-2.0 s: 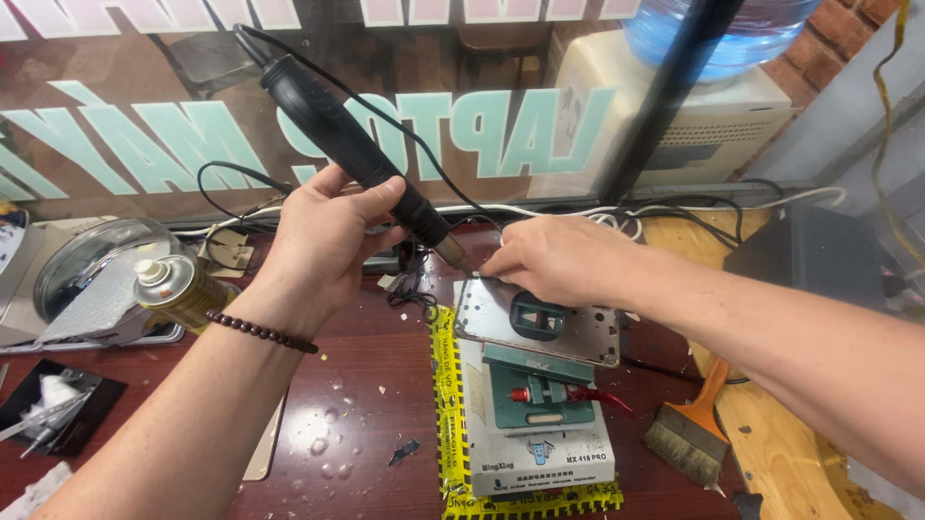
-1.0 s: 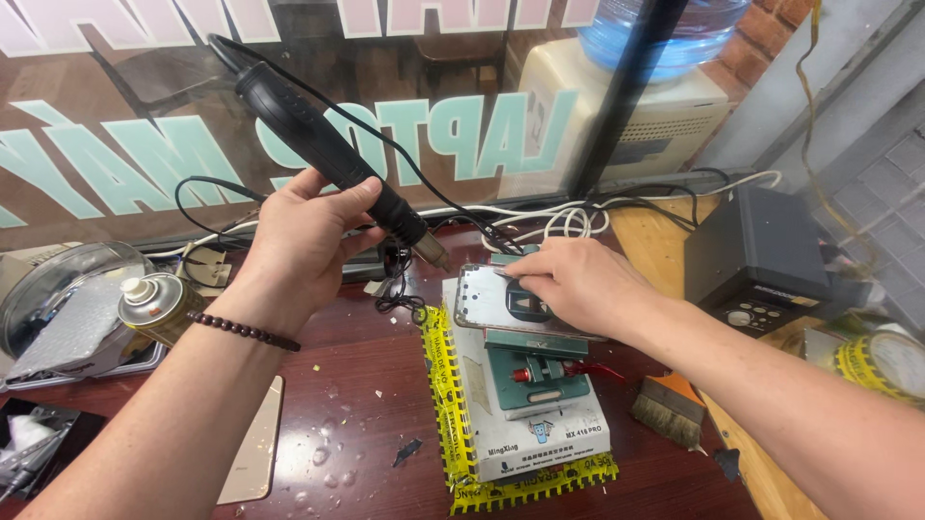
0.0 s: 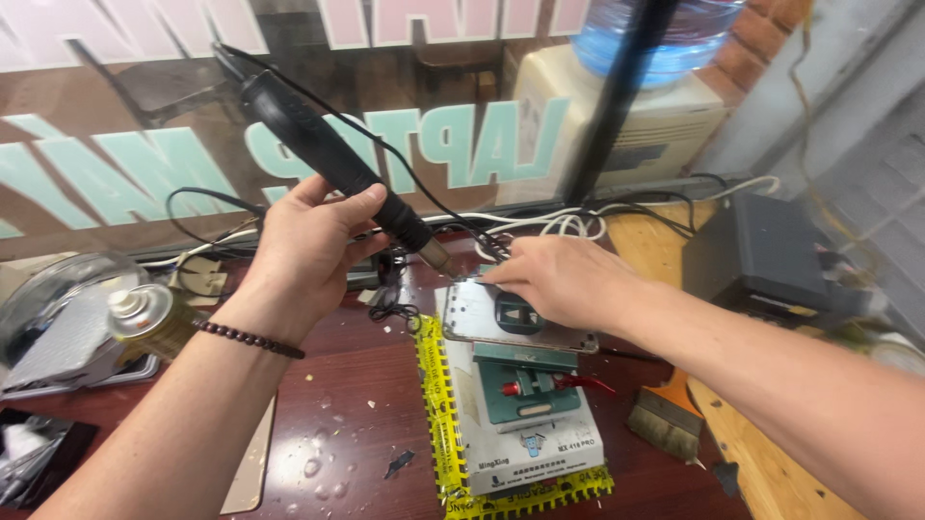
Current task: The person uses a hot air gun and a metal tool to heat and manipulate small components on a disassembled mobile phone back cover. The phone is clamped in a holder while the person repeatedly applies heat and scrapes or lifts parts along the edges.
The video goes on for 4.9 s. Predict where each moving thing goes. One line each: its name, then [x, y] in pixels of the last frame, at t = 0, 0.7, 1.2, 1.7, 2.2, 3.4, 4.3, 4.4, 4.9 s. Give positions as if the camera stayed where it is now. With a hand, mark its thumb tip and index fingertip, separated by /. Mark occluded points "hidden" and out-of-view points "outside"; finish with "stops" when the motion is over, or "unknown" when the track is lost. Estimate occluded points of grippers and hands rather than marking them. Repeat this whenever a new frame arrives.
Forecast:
black hot air gun: [344, 166] [334, 172] [337, 176] [337, 176] [350, 177] [325, 181] [338, 175] stops
left hand: [378, 190]/[375, 182] [368, 195]/[366, 185] [370, 199]/[366, 194] [373, 198]/[370, 193] [383, 198]/[380, 193] [358, 201]/[357, 193] [371, 195]/[369, 189] stops
right hand: [498, 290]/[483, 283] [495, 288]/[478, 281] [495, 287]/[475, 279] [494, 288]/[475, 279] [481, 293]/[469, 292] [496, 315]/[485, 299] [488, 306]/[484, 288] stops

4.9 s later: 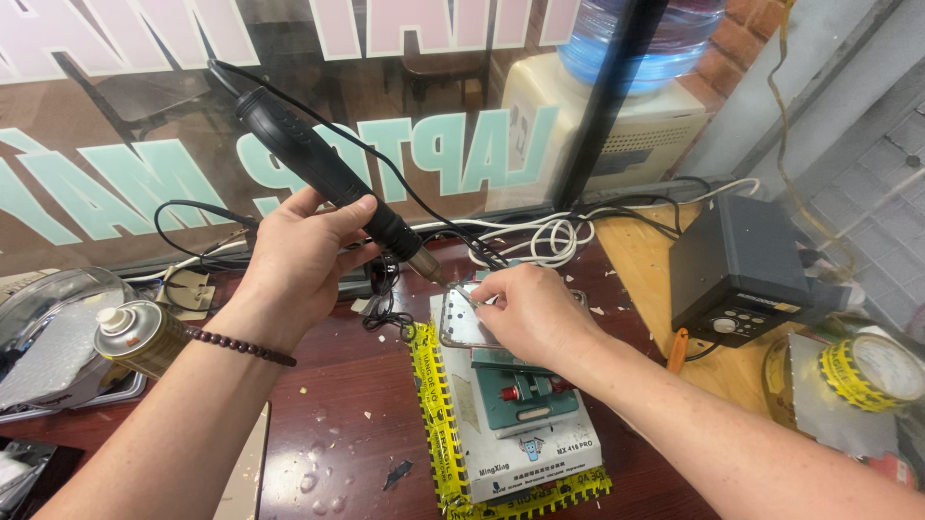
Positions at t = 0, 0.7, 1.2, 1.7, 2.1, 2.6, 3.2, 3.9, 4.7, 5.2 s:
black hot air gun: [335, 182] [347, 182] [330, 184] [347, 188] [331, 196] [346, 192] [353, 192] [358, 188] [341, 189] [339, 191]
thin metal scraping tool: [473, 300] [469, 305] [514, 301] [531, 292] [507, 289] [511, 287] [509, 289] [507, 287] [505, 288] [475, 286]
left hand: [369, 202]/[365, 194] [377, 201]/[374, 193] [361, 203]/[360, 199] [377, 204]/[379, 202] [363, 213]/[361, 212] [379, 209]/[378, 206] [385, 209]/[383, 204] [390, 206]/[390, 200] [372, 209]/[371, 201] [371, 210]/[369, 205]
right hand: [481, 312]/[476, 296] [477, 316]/[472, 305] [520, 316]/[517, 305] [555, 304]/[540, 288] [523, 300]/[512, 290] [530, 292]/[515, 284] [526, 290]/[509, 284] [520, 289]/[506, 286] [523, 287]/[503, 280] [498, 290]/[484, 283]

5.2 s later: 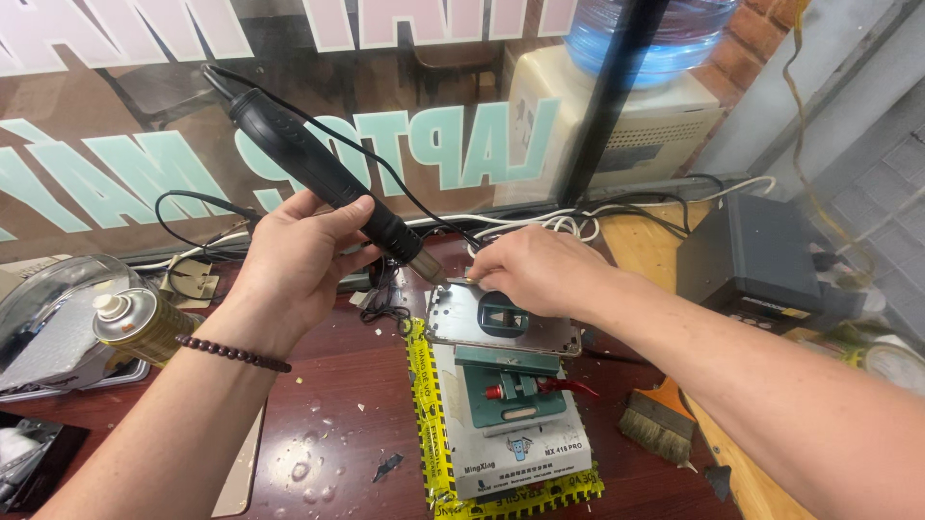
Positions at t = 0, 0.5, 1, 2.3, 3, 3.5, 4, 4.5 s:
black hot air gun: [332, 183] [327, 180] [327, 184] [335, 186] [364, 189] [323, 204] [331, 212] [296, 253]
thin metal scraping tool: [470, 282] [482, 282] [476, 285] [562, 288] [545, 297] [531, 338] [544, 332] [523, 339]
left hand: [364, 202]/[363, 198] [357, 198]/[358, 194] [357, 202]/[358, 196] [368, 203]/[367, 197] [395, 207]/[395, 202] [350, 221]/[350, 218] [363, 230]/[364, 224] [335, 268]/[333, 264]
right hand: [493, 286]/[480, 279] [492, 282]/[482, 279] [492, 283]/[479, 278] [568, 290]/[556, 283] [561, 301]/[552, 293] [540, 347]/[529, 332] [563, 342]/[531, 324] [545, 347]/[507, 339]

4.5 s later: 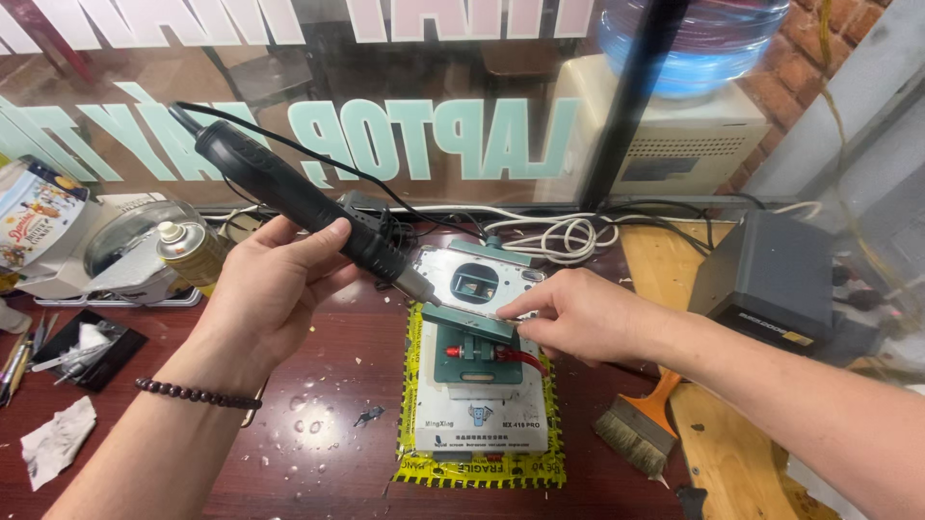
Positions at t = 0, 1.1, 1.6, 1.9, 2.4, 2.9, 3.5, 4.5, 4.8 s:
black hot air gun: [308, 207] [317, 209] [306, 208] [300, 197] [287, 200] [285, 202] [279, 208] [282, 210] [306, 192]
thin metal scraping tool: [506, 321] [497, 316] [478, 309] [460, 305] [434, 299] [426, 298] [429, 299] [424, 298] [440, 302]
left hand: [339, 224]/[340, 222] [344, 227]/[346, 222] [337, 224]/[337, 218] [331, 213]/[332, 207] [317, 216]/[318, 208] [316, 217]/[320, 211] [311, 225]/[313, 215] [311, 225]/[313, 216] [332, 209]/[333, 204]
right hand: [523, 330]/[493, 319] [516, 322]/[488, 317] [491, 315]/[465, 310] [475, 310]/[452, 307] [450, 300]/[426, 295] [448, 301]/[427, 295] [451, 304]/[429, 296] [442, 306]/[426, 296] [441, 313]/[434, 302]

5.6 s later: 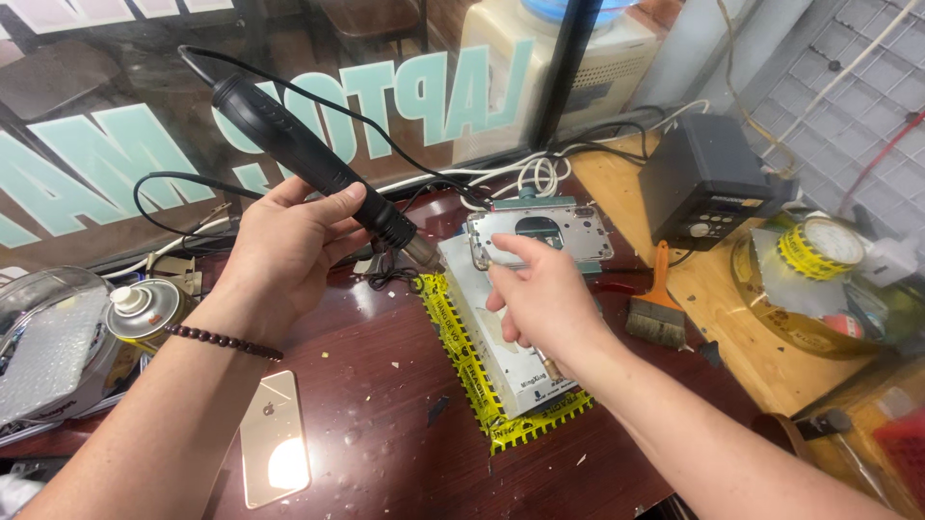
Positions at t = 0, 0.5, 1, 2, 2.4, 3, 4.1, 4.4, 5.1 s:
black hot air gun: [322, 170] [358, 149] [360, 145] [345, 145] [349, 142] [355, 142] [336, 139] [324, 153] [317, 155]
thin metal scraping tool: [503, 267] [497, 277] [491, 273] [487, 265] [483, 253] [482, 243] [489, 226] [480, 224] [471, 228]
left hand: [355, 187]/[356, 183] [388, 167]/[390, 165] [391, 163]/[392, 160] [380, 164]/[381, 161] [381, 161]/[383, 159] [385, 158]/[385, 156] [368, 155]/[366, 152] [356, 166]/[354, 162] [350, 166]/[348, 161]
right hand: [493, 274]/[488, 246] [488, 286]/[482, 269] [486, 285]/[480, 269] [484, 274]/[477, 265] [484, 263]/[480, 249] [482, 251]/[477, 244] [507, 234]/[486, 223] [501, 227]/[480, 223] [506, 217]/[466, 224]

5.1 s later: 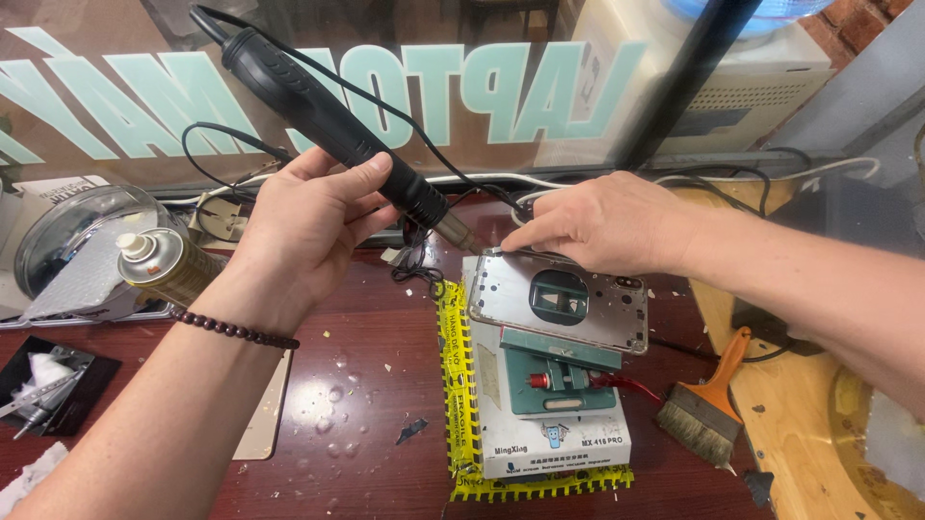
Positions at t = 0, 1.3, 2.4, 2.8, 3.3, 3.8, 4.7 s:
black hot air gun: [347, 139] [353, 143] [366, 136] [357, 150] [395, 203] [366, 184] [370, 195]
thin metal scraping tool: [504, 251] [502, 254] [509, 258] [511, 262] [489, 219] [628, 298] [727, 359]
left hand: [378, 158]/[381, 151] [381, 160]/[383, 153] [394, 157]/[395, 152] [383, 177]/[381, 174] [420, 225]/[421, 220] [386, 189]/[390, 187] [393, 204]/[395, 201]
right hand: [547, 250]/[501, 245] [534, 255]/[496, 251] [519, 269]/[505, 250] [509, 277]/[503, 248] [494, 242]/[496, 226] [640, 322]/[633, 310] [758, 315]/[758, 318]

